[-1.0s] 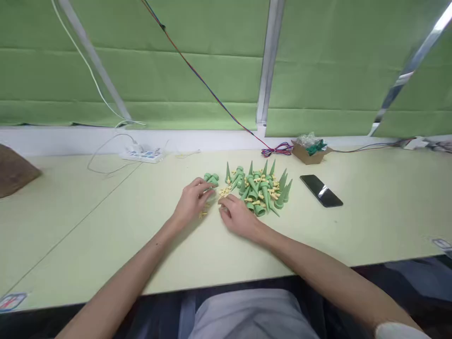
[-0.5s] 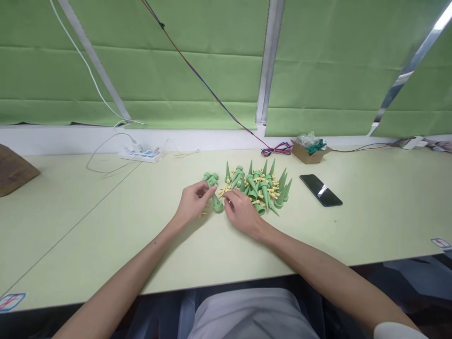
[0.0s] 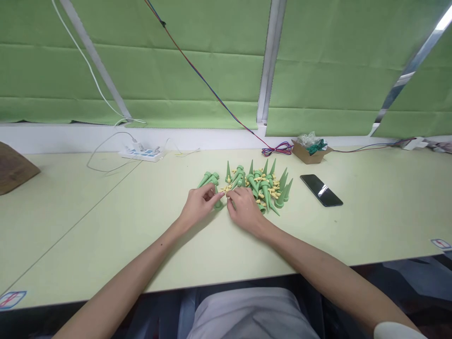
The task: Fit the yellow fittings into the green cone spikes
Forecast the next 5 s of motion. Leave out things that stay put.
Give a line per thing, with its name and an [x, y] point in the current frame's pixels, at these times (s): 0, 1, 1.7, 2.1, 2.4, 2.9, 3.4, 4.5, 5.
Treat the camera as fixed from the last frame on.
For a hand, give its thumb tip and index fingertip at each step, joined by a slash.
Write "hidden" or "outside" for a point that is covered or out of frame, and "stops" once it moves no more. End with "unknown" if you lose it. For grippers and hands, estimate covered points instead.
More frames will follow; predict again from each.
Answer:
yellow plastic fitting: hidden [206, 204] [206, 201] [205, 199] [205, 197] [221, 200] [224, 198] [229, 190] [229, 191]
left hand: [223, 194]/[212, 202] [208, 201]/[205, 205] [209, 204]/[207, 209] [208, 189]/[206, 193] [210, 190]/[206, 195] [220, 196]/[218, 199] [224, 201]/[222, 202] unknown
right hand: [231, 199]/[226, 200] [231, 200]/[228, 204] [231, 200]/[228, 204] [232, 199]/[228, 204] [227, 196]/[224, 200] [225, 194]/[220, 194] [225, 196]/[224, 202] [231, 190]/[228, 193] [229, 191]/[229, 197]

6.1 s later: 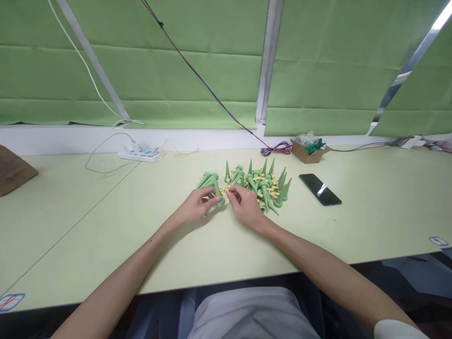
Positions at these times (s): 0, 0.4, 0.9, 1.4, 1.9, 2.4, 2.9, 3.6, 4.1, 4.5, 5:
left hand: [224, 198]/[215, 205] [225, 199]/[216, 206] [225, 197]/[214, 205] [224, 197]/[215, 205] [225, 199]/[221, 205] [226, 200]/[223, 204] [226, 200]/[223, 202] [224, 200]/[227, 197] [222, 200]/[228, 194] [222, 194]/[218, 194] [227, 195]/[222, 206]

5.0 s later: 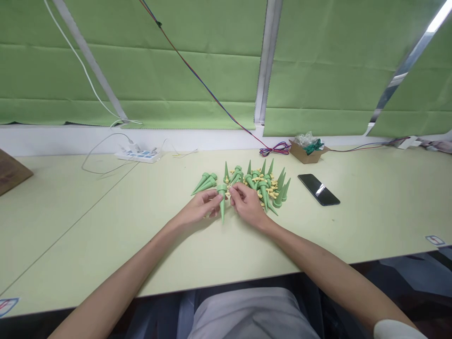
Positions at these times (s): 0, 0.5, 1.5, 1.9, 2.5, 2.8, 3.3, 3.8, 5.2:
left hand: [226, 195]/[221, 207] [227, 202]/[221, 203] [219, 185]/[219, 205] [226, 197]/[223, 206] [225, 201]/[223, 204] [226, 198]/[225, 192] [223, 189]/[223, 207] [226, 195]/[220, 209] [224, 190]/[222, 209]

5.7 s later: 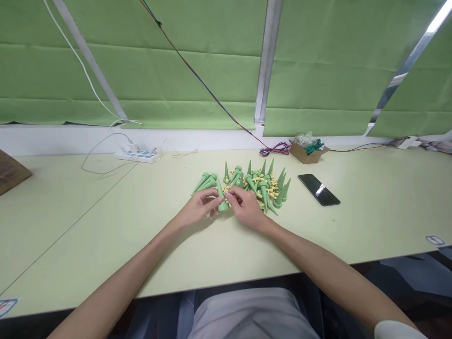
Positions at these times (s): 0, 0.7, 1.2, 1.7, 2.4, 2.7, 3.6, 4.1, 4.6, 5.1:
left hand: [225, 198]/[222, 205] [226, 199]/[220, 203] [221, 189]/[216, 214] [221, 190]/[224, 208] [227, 202]/[220, 205] [227, 202]/[222, 199] [222, 187]/[227, 209] [225, 197]/[223, 206] [226, 200]/[222, 202] [225, 198]/[221, 197]

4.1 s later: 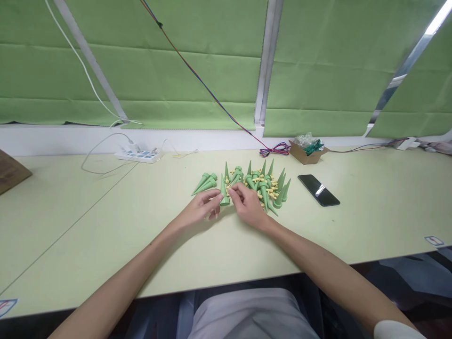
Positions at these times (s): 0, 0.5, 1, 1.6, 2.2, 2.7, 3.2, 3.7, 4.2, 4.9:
left hand: [226, 197]/[223, 206] [226, 200]/[222, 202] [225, 198]/[221, 197] [225, 197]/[227, 209] [228, 203]/[222, 209] [227, 202]/[224, 197] [228, 196]/[224, 209] [222, 189]/[226, 204] [223, 192]/[224, 202] [224, 200]/[222, 202]

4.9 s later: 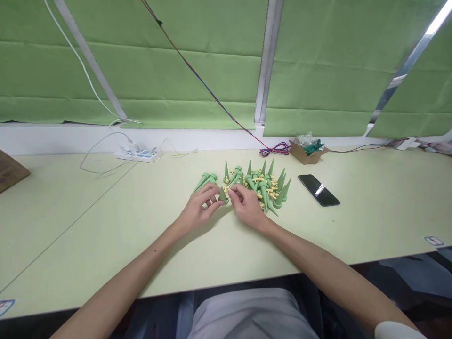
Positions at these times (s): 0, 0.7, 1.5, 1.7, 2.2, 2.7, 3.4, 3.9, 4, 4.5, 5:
left hand: [224, 200]/[222, 202] [222, 190]/[222, 210] [228, 203]/[222, 204] [227, 202]/[223, 198] [223, 189]/[224, 208] [221, 190]/[227, 203] [226, 202]/[224, 200] [222, 188]/[219, 208] [221, 188]/[219, 211] [225, 194]/[225, 214] [228, 201]/[217, 211]

